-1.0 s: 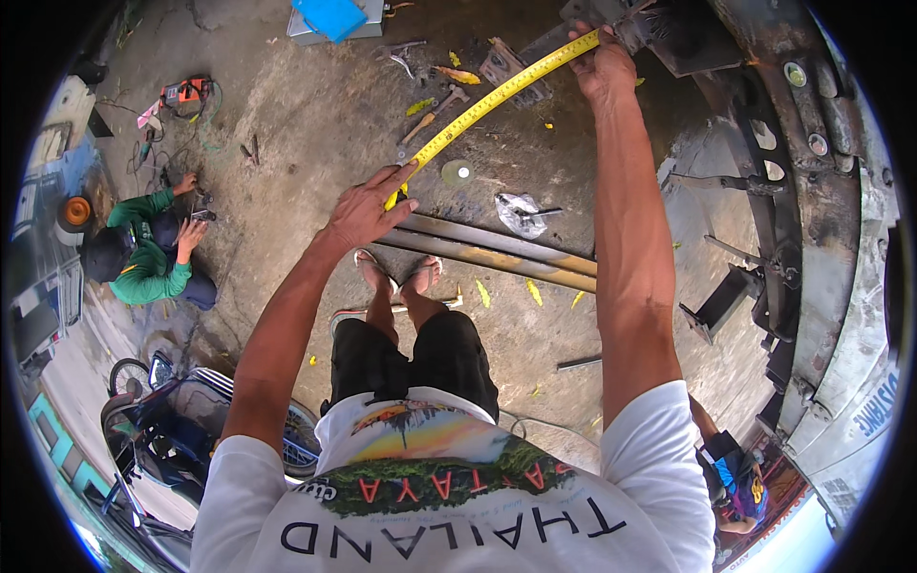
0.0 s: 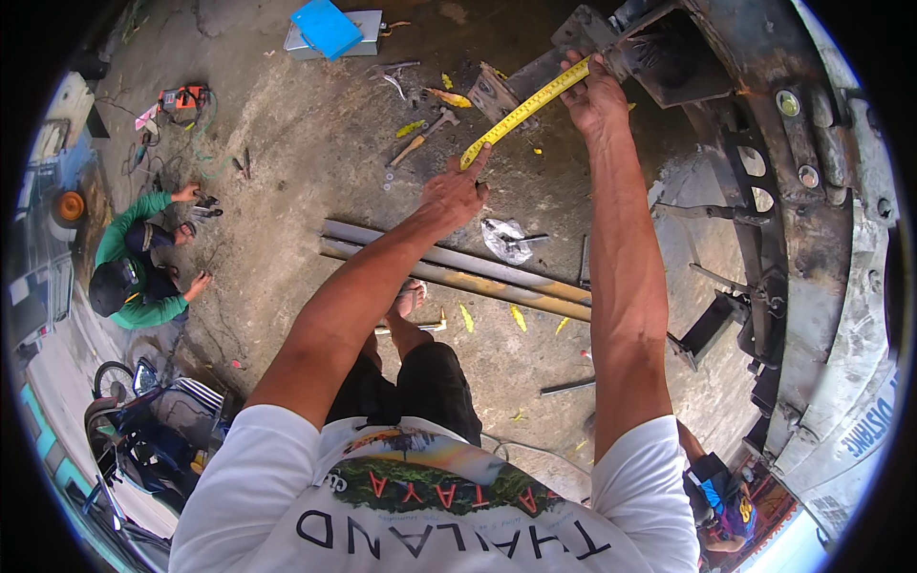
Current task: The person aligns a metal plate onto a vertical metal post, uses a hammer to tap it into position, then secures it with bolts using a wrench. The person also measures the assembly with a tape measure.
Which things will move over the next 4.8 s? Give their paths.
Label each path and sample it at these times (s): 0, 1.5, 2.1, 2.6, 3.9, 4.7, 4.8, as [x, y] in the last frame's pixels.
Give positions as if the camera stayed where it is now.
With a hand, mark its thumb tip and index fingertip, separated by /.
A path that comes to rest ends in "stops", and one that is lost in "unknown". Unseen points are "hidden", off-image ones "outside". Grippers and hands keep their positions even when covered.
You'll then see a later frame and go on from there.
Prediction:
yellow tape measure: [470, 165] [452, 378] [605, 408] [642, 375] [655, 374] [566, 434] [573, 438]
left hand: [486, 188]/[484, 144] [446, 402]/[469, 380] [611, 414]/[619, 389] [652, 385]/[654, 359] [654, 383]/[658, 353] [586, 447]/[570, 413] [589, 442]/[569, 412]
right hand: [594, 55]/[582, 52] [559, 417]/[558, 406] [696, 356]/[691, 350] [707, 315]/[705, 309] [723, 325]/[721, 321] [581, 428]/[565, 422] [593, 432]/[569, 425]

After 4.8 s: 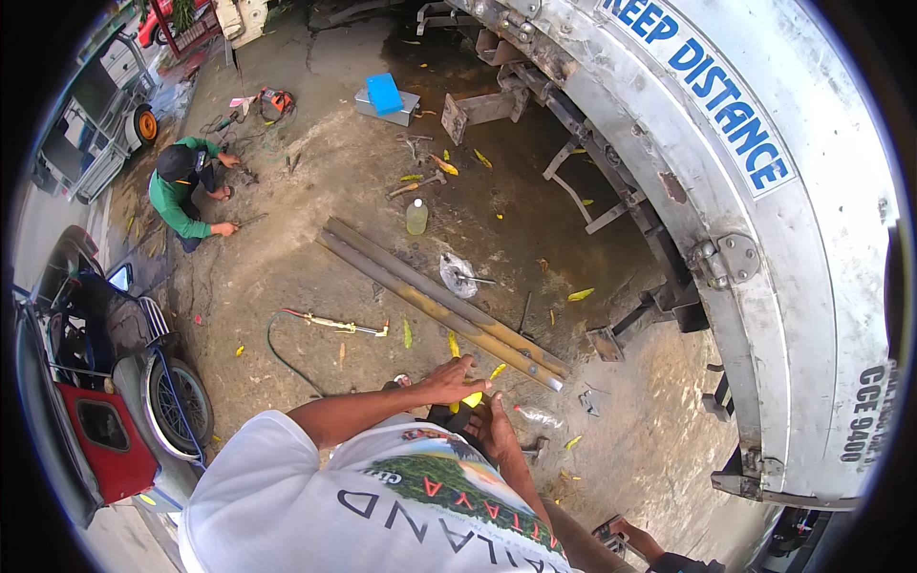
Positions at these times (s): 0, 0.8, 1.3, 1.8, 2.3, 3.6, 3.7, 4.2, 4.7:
yellow tape measure: [471, 398] [527, 483] [451, 501] [463, 498] [429, 475] [458, 408] [461, 406] [472, 411] [480, 417]
left hand: [487, 390]/[471, 364] [319, 382]/[317, 385] [390, 340]/[387, 342] [439, 342]/[435, 343] [417, 306]/[413, 308] [395, 350]/[399, 338] [396, 350]/[402, 339] [408, 345]/[412, 335] [413, 343]/[417, 334]
right hand: [496, 392]/[471, 393] [550, 492]/[530, 471] [477, 493]/[456, 493] [488, 496]/[466, 492] [457, 472]/[435, 469] [459, 398]/[453, 416] [461, 395]/[457, 412] [462, 410]/[476, 415] [472, 412]/[484, 420]

